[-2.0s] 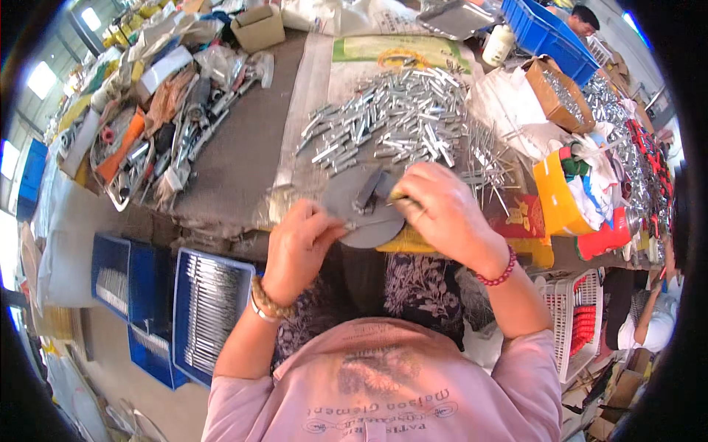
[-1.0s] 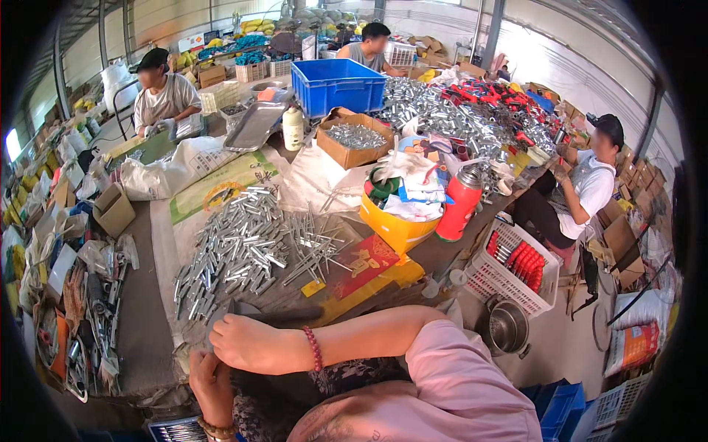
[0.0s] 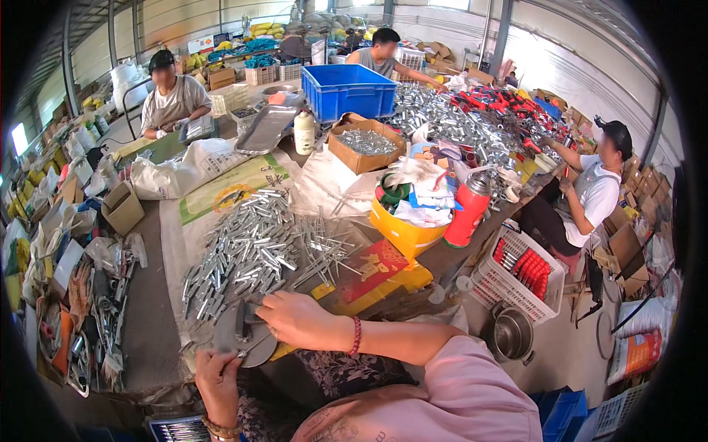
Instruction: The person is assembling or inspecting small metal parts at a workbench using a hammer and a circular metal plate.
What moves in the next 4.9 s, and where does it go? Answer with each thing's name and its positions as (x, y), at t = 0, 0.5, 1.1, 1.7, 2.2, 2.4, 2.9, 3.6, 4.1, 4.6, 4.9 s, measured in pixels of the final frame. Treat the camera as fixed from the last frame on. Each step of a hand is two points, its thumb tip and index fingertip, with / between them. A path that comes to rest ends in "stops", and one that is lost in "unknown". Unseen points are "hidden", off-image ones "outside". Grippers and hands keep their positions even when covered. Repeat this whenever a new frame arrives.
hammer with dark handle: (253, 313) (256, 334) (256, 339) (264, 318) stops
metal socket with thin rod: (243, 352) (243, 360) (249, 354) (244, 358) (248, 364) (246, 365) (244, 368) (216, 406) outside hidden hidden
left hand: (237, 365)/(232, 359) (238, 367)/(233, 362) (244, 362)/(238, 355) (239, 367)/(234, 359) (236, 371)/(223, 354) (242, 376)/(220, 356) (241, 374)/(223, 356) (217, 409)/(197, 399) outside outside outside
right hand: (273, 327)/(267, 319) (278, 342)/(265, 328) (286, 345)/(260, 341) (280, 357)/(277, 348) (281, 378)/(275, 369) (277, 388)/(274, 378) (275, 394)/(271, 384) (275, 380)/(265, 371) (296, 312)/(283, 303) (301, 318)/(289, 309) (286, 338)/(276, 332)

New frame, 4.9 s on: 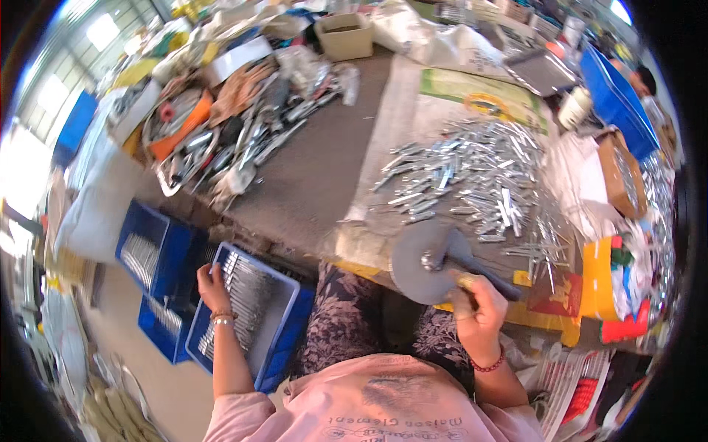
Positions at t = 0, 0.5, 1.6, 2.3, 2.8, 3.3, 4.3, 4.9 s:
silver metal socket: hidden hidden (402, 262) (406, 266) (410, 273) stops
left hand: (219, 263)/(213, 263) (386, 203)/(393, 186) (393, 269)/(396, 258) (402, 272)/(403, 260) (399, 277)/(405, 266) (396, 278)/(402, 268) stops
right hand: (461, 290)/(460, 278) (447, 311)/(451, 299) (464, 279)/(474, 270) (458, 295)/(462, 292) (457, 293)/(461, 293) (450, 292)/(450, 290) (527, 238)/(523, 231) (528, 241)/(526, 236)

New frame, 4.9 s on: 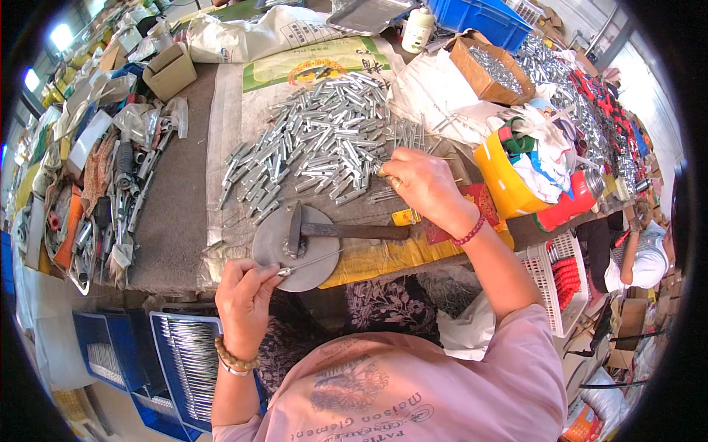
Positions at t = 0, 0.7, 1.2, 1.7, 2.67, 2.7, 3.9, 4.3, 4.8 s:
hammer with dark handle: (340, 231) (340, 231) (340, 231) (335, 235) (326, 242) (327, 243) (335, 224) stops
silver metal socket: (283, 271) (287, 267) (291, 266) (291, 266) (290, 265) (290, 265) (289, 275) (247, 289) (186, 352)
thin metal rod: (314, 261) (319, 256) hidden hidden (320, 259) (320, 260) (314, 303) (281, 318) hidden
left hand: (277, 279)/(271, 269) (280, 275)/(274, 265) (283, 275)/(279, 266) (285, 272)/(275, 270) (282, 273)/(276, 263) (283, 274)/(276, 264) (284, 293)/(266, 263) (256, 303)/(227, 281) (191, 347)/(181, 349)
right hand: (395, 176)/(389, 172) (346, 226)/(342, 219) (312, 258)/(303, 255) (303, 268)/(299, 264) (359, 261)/(326, 241) (359, 264)/(326, 247) (323, 325)/(320, 313) (329, 307)/(317, 288) (358, 258)/(349, 238)

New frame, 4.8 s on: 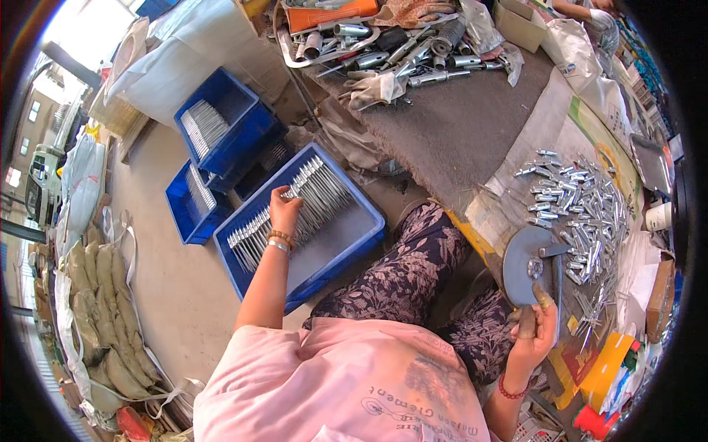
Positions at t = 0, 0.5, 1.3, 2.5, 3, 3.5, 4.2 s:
silver metal socket: hidden hidden (509, 159) (501, 263) (501, 269) stops
left hand: (302, 198)/(289, 188) (293, 179)/(281, 174) (500, 164)/(503, 153) (494, 267)/(504, 256) (492, 269)/(501, 261) stops
right hand: (527, 312)/(534, 294) (516, 313)/(521, 297) (552, 326)/(560, 320) (523, 299)/(528, 297) (523, 292)/(524, 291) (587, 293)/(589, 288) (590, 291)/(594, 290)

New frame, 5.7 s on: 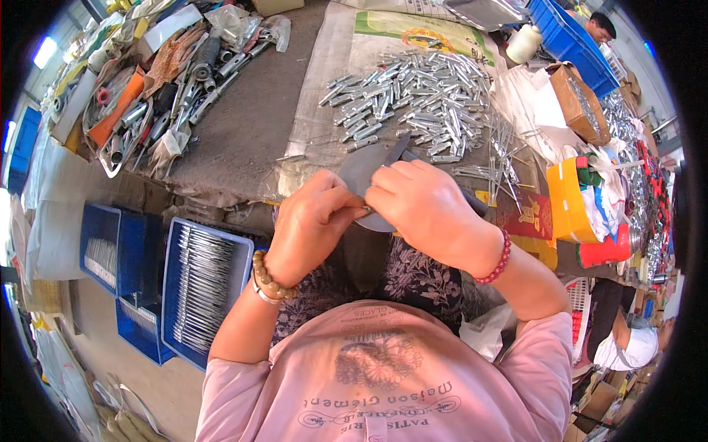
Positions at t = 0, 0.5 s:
hammer with dark handle: (403, 152) (422, 168)
right hand: (384, 212)/(382, 204) (443, 196)/(437, 169)

